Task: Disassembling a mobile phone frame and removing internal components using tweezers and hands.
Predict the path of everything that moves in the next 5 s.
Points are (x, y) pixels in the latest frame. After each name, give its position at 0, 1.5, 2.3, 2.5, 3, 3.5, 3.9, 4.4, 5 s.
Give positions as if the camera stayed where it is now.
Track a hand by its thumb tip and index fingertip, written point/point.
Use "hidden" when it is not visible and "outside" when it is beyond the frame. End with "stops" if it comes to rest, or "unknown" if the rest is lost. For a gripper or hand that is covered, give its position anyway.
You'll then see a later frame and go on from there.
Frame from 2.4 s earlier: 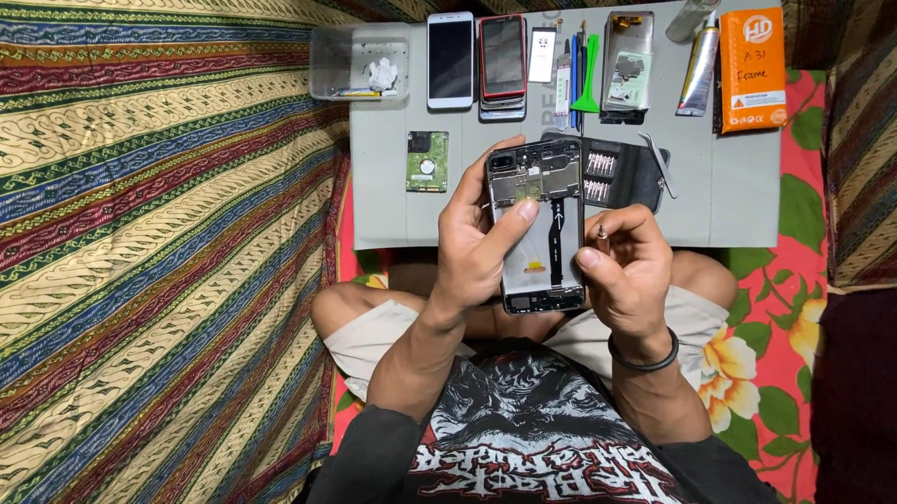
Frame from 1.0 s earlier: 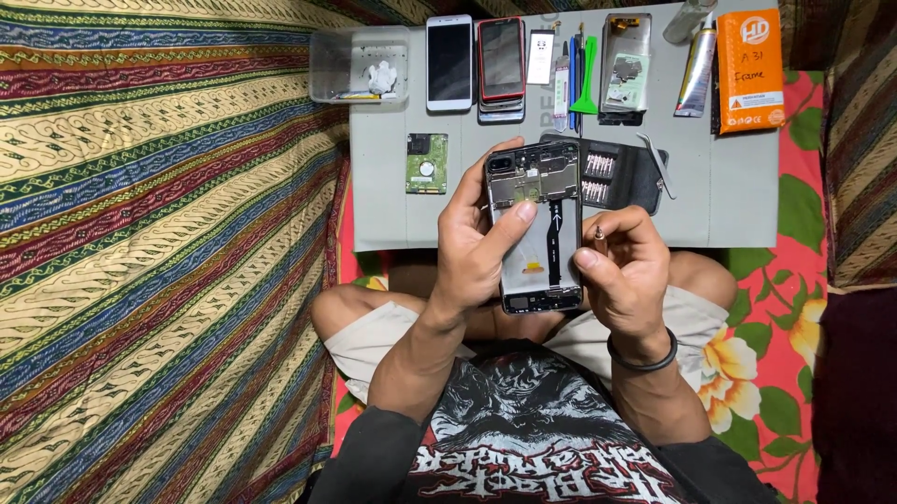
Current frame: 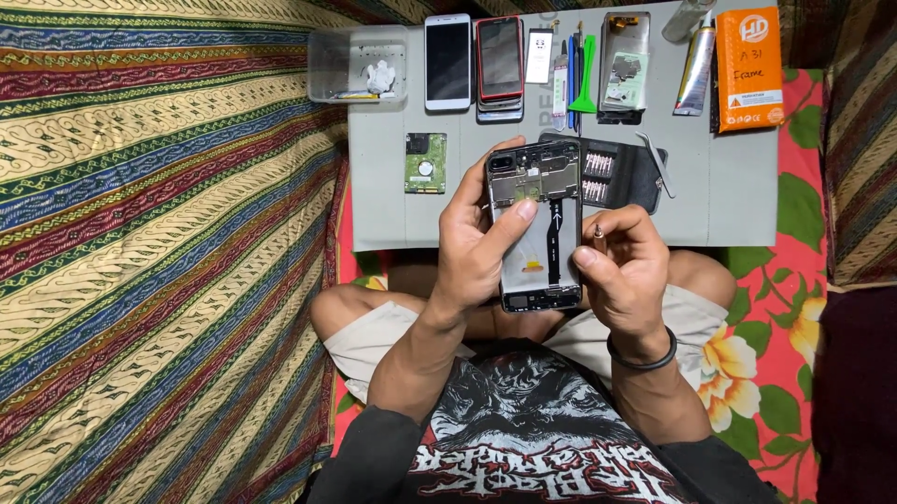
disassembled phone frame: (535, 225) (566, 144) (525, 122) (461, 129) (469, 180) (489, 195) (548, 240) (535, 224) (519, 193)
small metal screwdriver: (598, 237) (647, 149) (600, 148) (653, 144) (586, 152) (582, 152) (571, 140) (542, 125) (562, 136)
left hand: (534, 204)/(515, 139) (523, 221)/(528, 172) (514, 162)/(510, 126) (460, 156)/(455, 132) (466, 202)/(461, 180) (485, 215)/(482, 193) (535, 265)/(525, 184) (530, 252)/(507, 154) (511, 224)/(496, 129)
right hand: (579, 249)/(600, 237) (614, 162)/(627, 156) (573, 157)/(583, 141) (629, 143)/(627, 138) (587, 160)/(591, 156) (588, 161)/(593, 156) (574, 150)/(579, 144) (549, 133)/(552, 128) (562, 142)/(565, 140)

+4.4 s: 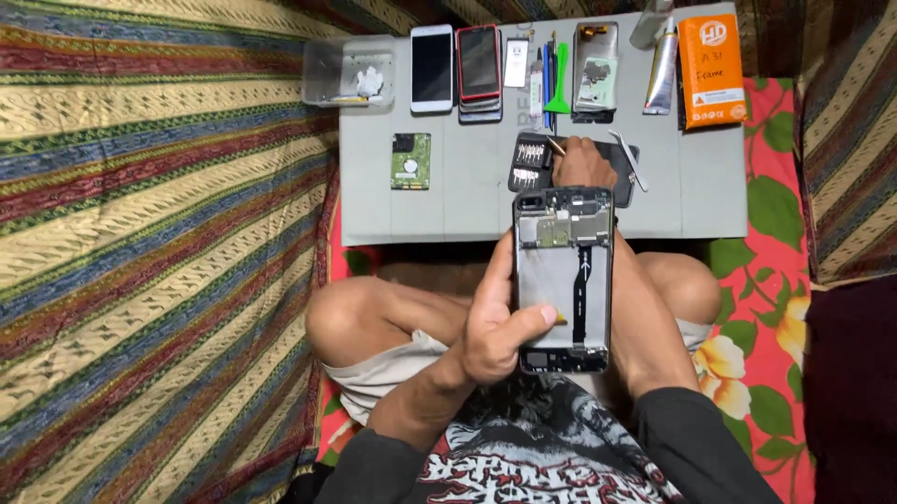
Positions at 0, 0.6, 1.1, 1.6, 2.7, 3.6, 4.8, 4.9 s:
disassembled phone frame: (563, 280) (548, 248) (548, 238) (556, 247) (559, 254) (560, 254) (555, 193) (550, 187)
small metal screwdriver: (558, 147) (579, 161) (595, 163) (600, 167) (601, 169) stops
left hand: (557, 310)/(536, 203) (539, 281)/(526, 177) (528, 277)/(530, 175) (531, 284)/(539, 182) (530, 291)/(542, 193) (532, 287)/(544, 192) (506, 169)/(568, 154) (506, 158)/(579, 147)
right hand: (565, 156)/(567, 151) (579, 168)/(581, 166) (589, 176)/(597, 166) (592, 176)/(600, 169) (597, 175)/(601, 170) (595, 176)/(603, 168) (605, 175)/(606, 174) (597, 180)/(605, 172)

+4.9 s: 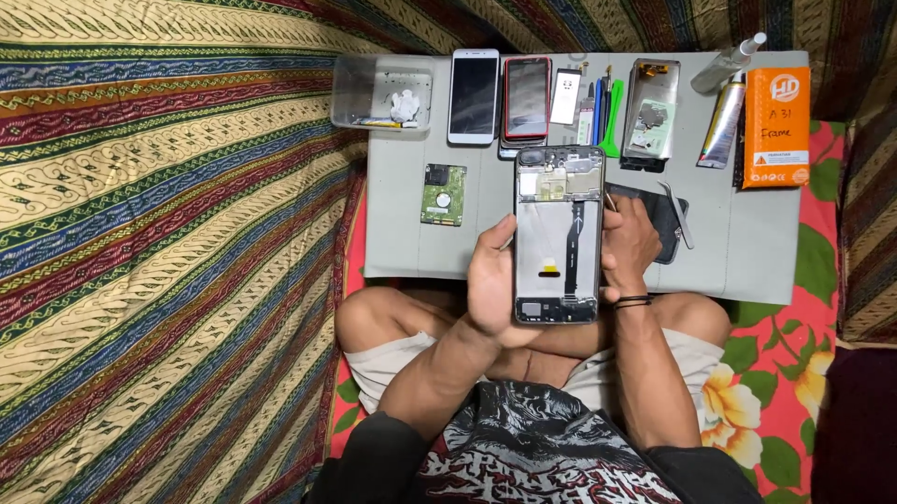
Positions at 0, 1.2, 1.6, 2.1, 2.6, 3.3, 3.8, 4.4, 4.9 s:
disassembled phone frame: (558, 235) (551, 243) (554, 244) (552, 251) (535, 251) (511, 250) (504, 250) stops
small metal screwdriver: (611, 203) (610, 205) (609, 205) (609, 206) (603, 203) (620, 206) (665, 141) (655, 130) (654, 130)
left hand: (515, 206)/(587, 197) (548, 240)/(530, 179) (545, 242)/(530, 180) (542, 252)/(530, 189) (525, 248)/(516, 193) (500, 244)/(493, 201) (495, 245)/(486, 203) stops
right hand: (601, 213)/(609, 204) (604, 208)/(608, 208) (603, 208)/(608, 206) (605, 208)/(607, 205) (596, 209)/(602, 206) (608, 208)/(614, 196) (651, 152)/(657, 151) (654, 144)/(664, 141) (655, 143)/(664, 141)

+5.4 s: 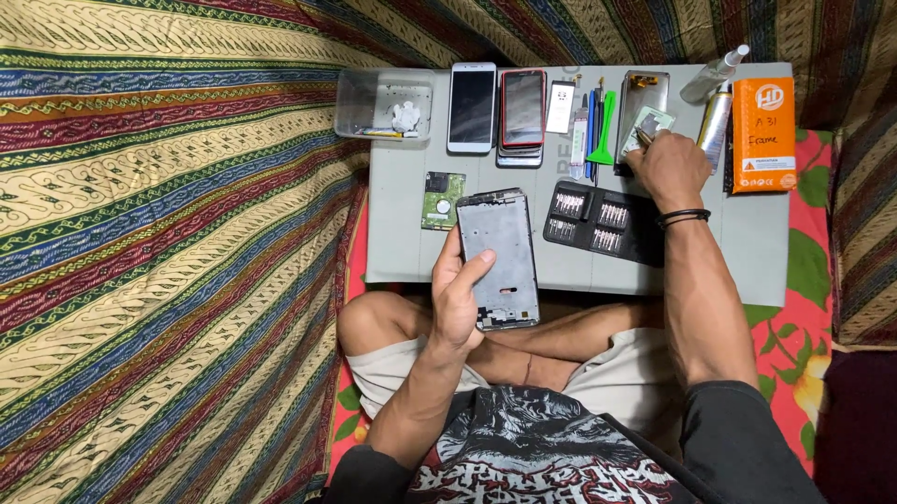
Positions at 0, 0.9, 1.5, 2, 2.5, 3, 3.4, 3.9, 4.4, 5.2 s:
disassembled phone frame: (499, 259) (511, 263) (495, 261) (490, 262) (491, 263) (492, 264) (539, 252) (562, 282) (561, 284) (563, 292)
small metal screwdriver: (645, 137) (673, 192) (681, 170) (669, 167) (665, 166) (671, 167) (665, 234) (667, 279) (669, 284) (678, 270)
curved metal tweezers: hidden (658, 196) (675, 168) (662, 170) (658, 169) (662, 166) (630, 228) (620, 275) (620, 279) (635, 257)
left hand: (491, 254)/(480, 213) (504, 259)/(494, 218) (487, 257)/(478, 220) (482, 255)/(473, 221) (481, 257)/(472, 221) (483, 259)/(470, 220) (542, 253)/(544, 209) (572, 282)/(578, 259) (574, 286)/(578, 264) (556, 287)/(529, 200)
right hand: (643, 155)/(658, 156) (659, 203)/(674, 197) (664, 170)/(677, 166) (654, 176)/(665, 170) (653, 175)/(663, 171) (654, 172)/(666, 169) (633, 242)/(638, 227) (632, 291)/(637, 271) (630, 292)/(638, 275) (650, 269)/(655, 254)

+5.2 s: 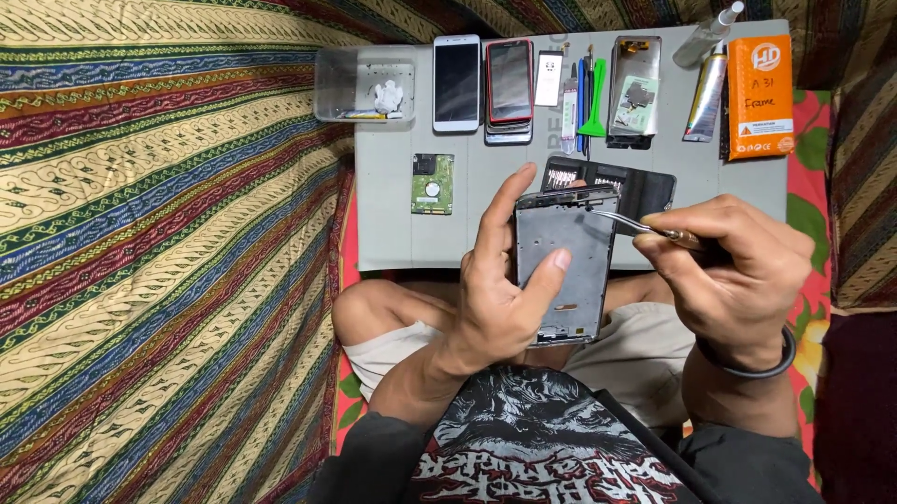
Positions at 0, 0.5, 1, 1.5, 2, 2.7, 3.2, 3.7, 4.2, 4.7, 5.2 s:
disassembled phone frame: (563, 266) (564, 266) (562, 267) (564, 268) (573, 269) (574, 273) (574, 272) (575, 267) (577, 260) (548, 175) (541, 172)
small metal screwdriver: (681, 238) (678, 234) (677, 236) (675, 238) (668, 253) (673, 250) (678, 247) (673, 241) (669, 222) (659, 205) (657, 211)
curved metal tweezers: (638, 225) (638, 222) (642, 228) (662, 231) (677, 235) (686, 239) (697, 236) (690, 229) (674, 222) hidden hidden
left hand: (556, 261)/(526, 172) (558, 261)/(530, 174) (556, 261)/(526, 172) (560, 261)/(524, 176) (568, 266)/(540, 186) (569, 267)/(544, 184) (568, 263)/(544, 180) (560, 261)/(536, 171) (548, 253)/(537, 155) (522, 168)/(496, 86) (517, 164)/(488, 84)
right hand: (653, 238)/(658, 222) (646, 233)/(654, 220) (642, 235)/(652, 222) (640, 234)/(649, 221) (640, 245)/(653, 229) (647, 248)/(657, 227) (647, 240)/(661, 225) (644, 231)/(656, 223) (647, 216)/(654, 205) (637, 203)/(645, 191) (634, 209)/(639, 199)

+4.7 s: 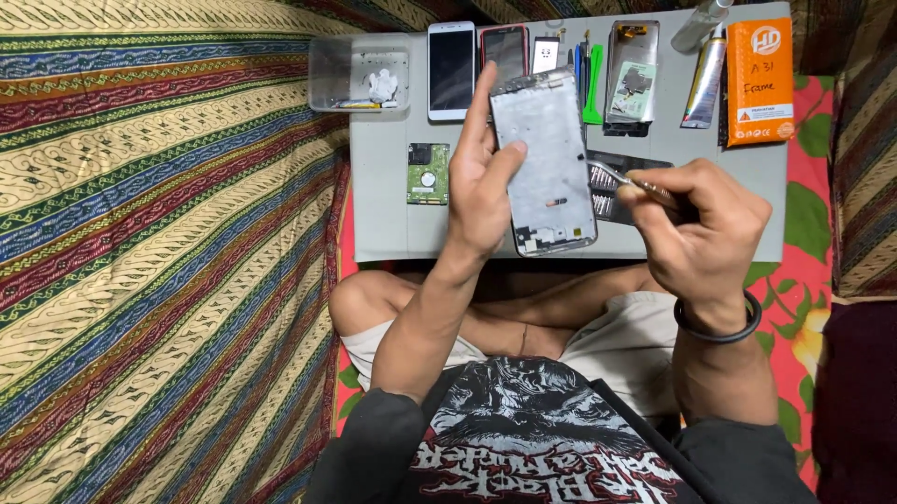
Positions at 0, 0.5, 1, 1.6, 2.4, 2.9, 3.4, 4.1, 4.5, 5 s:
disassembled phone frame: (544, 162) (537, 160) (480, 188) (475, 200) (483, 207) (487, 214) (489, 217) (512, 224) (515, 218) (513, 225)
small metal screwdriver: (656, 192) (653, 198) (720, 111) (674, 114) (645, 169) (589, 171) (579, 166) (562, 204) stops
curved metal tweezers: (624, 179) hidden (707, 90) (675, 107) (652, 153) (633, 173) stops
left hand: (518, 156)/(491, 73) (512, 152)/(483, 71) (460, 183)/(437, 123) (452, 185)/(427, 135) (462, 193)/(440, 142) (468, 199)/(448, 146) (475, 207)/(451, 152) (523, 214)/(526, 200) stops
right hand: (633, 190)/(642, 178) (631, 196)/(636, 187) (698, 102)/(712, 109) (661, 121)/(670, 117) (639, 173)/(654, 172) (587, 181)/(589, 170) (583, 177)/(588, 166) (536, 212)/(533, 212) (536, 214)/(535, 215) (544, 211)/(537, 206)

